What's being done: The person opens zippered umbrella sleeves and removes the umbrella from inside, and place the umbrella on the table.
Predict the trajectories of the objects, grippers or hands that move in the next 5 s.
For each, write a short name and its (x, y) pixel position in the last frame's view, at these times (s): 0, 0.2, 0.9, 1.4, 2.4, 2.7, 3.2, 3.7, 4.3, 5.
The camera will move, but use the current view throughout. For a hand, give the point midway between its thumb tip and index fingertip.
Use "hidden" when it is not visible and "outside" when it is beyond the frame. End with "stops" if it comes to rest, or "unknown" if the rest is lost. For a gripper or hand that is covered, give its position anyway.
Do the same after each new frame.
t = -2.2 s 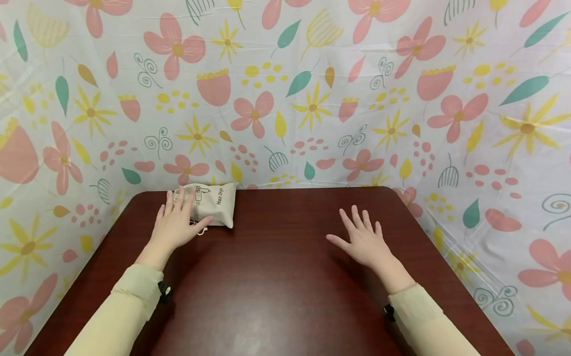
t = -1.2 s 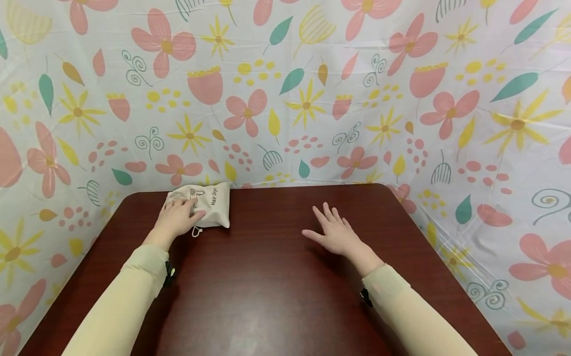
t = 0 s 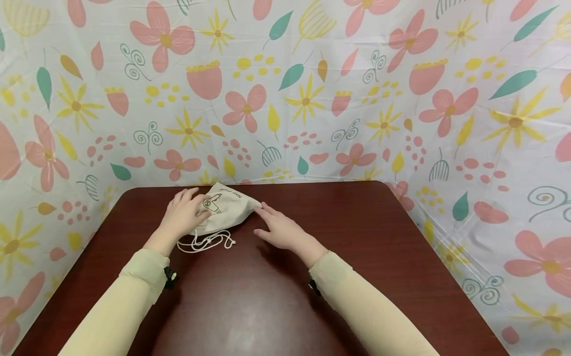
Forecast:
beige drawstring cloth bag: (221, 212) (224, 212) (242, 214) (260, 216) (271, 224) stops
left hand: (221, 206) (225, 209) (253, 217) (271, 230) (283, 248) (283, 252) (284, 254) (283, 255) (284, 255) (292, 256)
right hand: (263, 220) (249, 226) (258, 226) (278, 230) (297, 252) (297, 250) (297, 252) (299, 251) (304, 253) (304, 253)

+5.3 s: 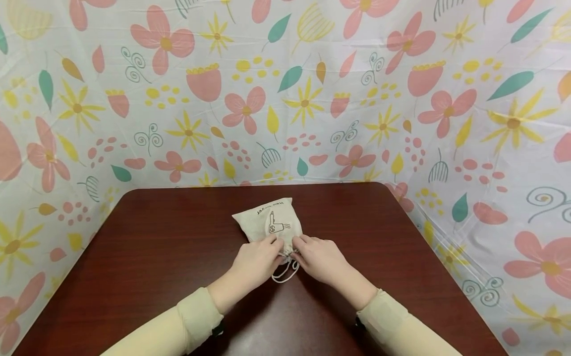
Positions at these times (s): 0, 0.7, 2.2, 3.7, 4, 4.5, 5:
left hand: (291, 255) (284, 258) (277, 252) (279, 254) (279, 253) (277, 247) (273, 245)

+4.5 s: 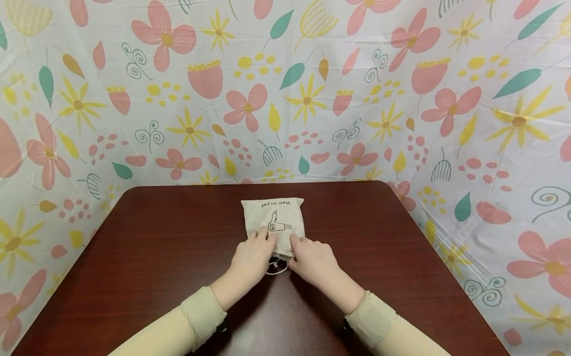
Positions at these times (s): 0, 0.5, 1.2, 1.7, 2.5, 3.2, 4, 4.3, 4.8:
left hand: (279, 246) (274, 244) (269, 249) (265, 253) (260, 248) (254, 252) stops
right hand: (306, 255) (307, 248) (310, 248) (311, 249) (314, 250) (320, 255) (323, 258) stops

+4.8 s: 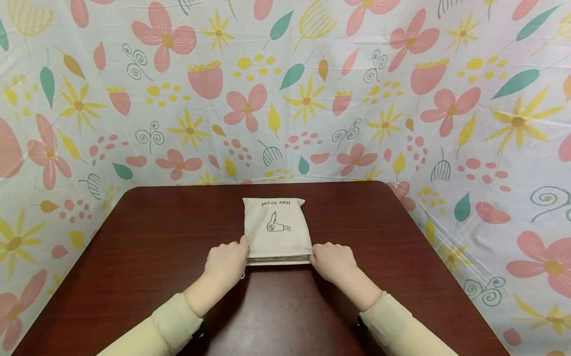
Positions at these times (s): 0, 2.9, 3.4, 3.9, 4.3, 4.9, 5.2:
beige drawstring cloth bag: (277, 229) (280, 234) (274, 237) (270, 236) stops
left hand: (252, 253) (263, 228) (251, 223) (246, 224) (243, 228) (279, 227) (279, 227)

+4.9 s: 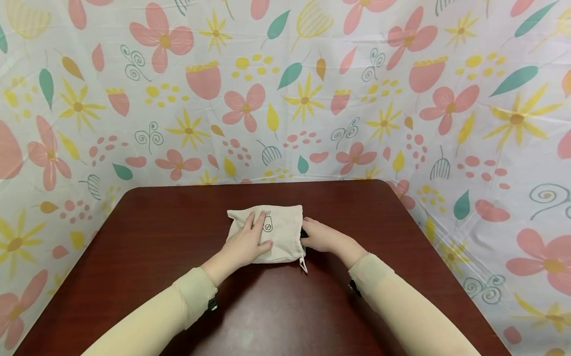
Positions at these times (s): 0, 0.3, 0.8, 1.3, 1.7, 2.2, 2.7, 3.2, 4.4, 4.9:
left hand: (277, 226) (278, 226) (278, 226) (257, 228) (254, 236) (253, 240) unknown
right hand: (302, 230) (302, 228) (302, 227) (313, 231) (313, 229) (316, 233) (317, 234) (320, 239) (323, 239) (323, 235)

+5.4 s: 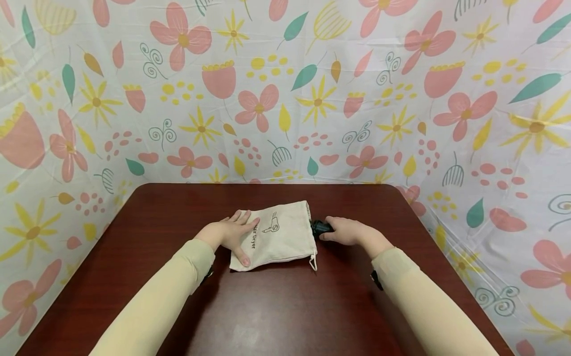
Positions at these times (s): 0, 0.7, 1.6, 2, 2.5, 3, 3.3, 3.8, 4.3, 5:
right hand: (333, 233) (335, 235) (337, 241) (337, 237) (338, 232) (338, 231) (339, 234) (342, 239) (343, 239) (342, 229)

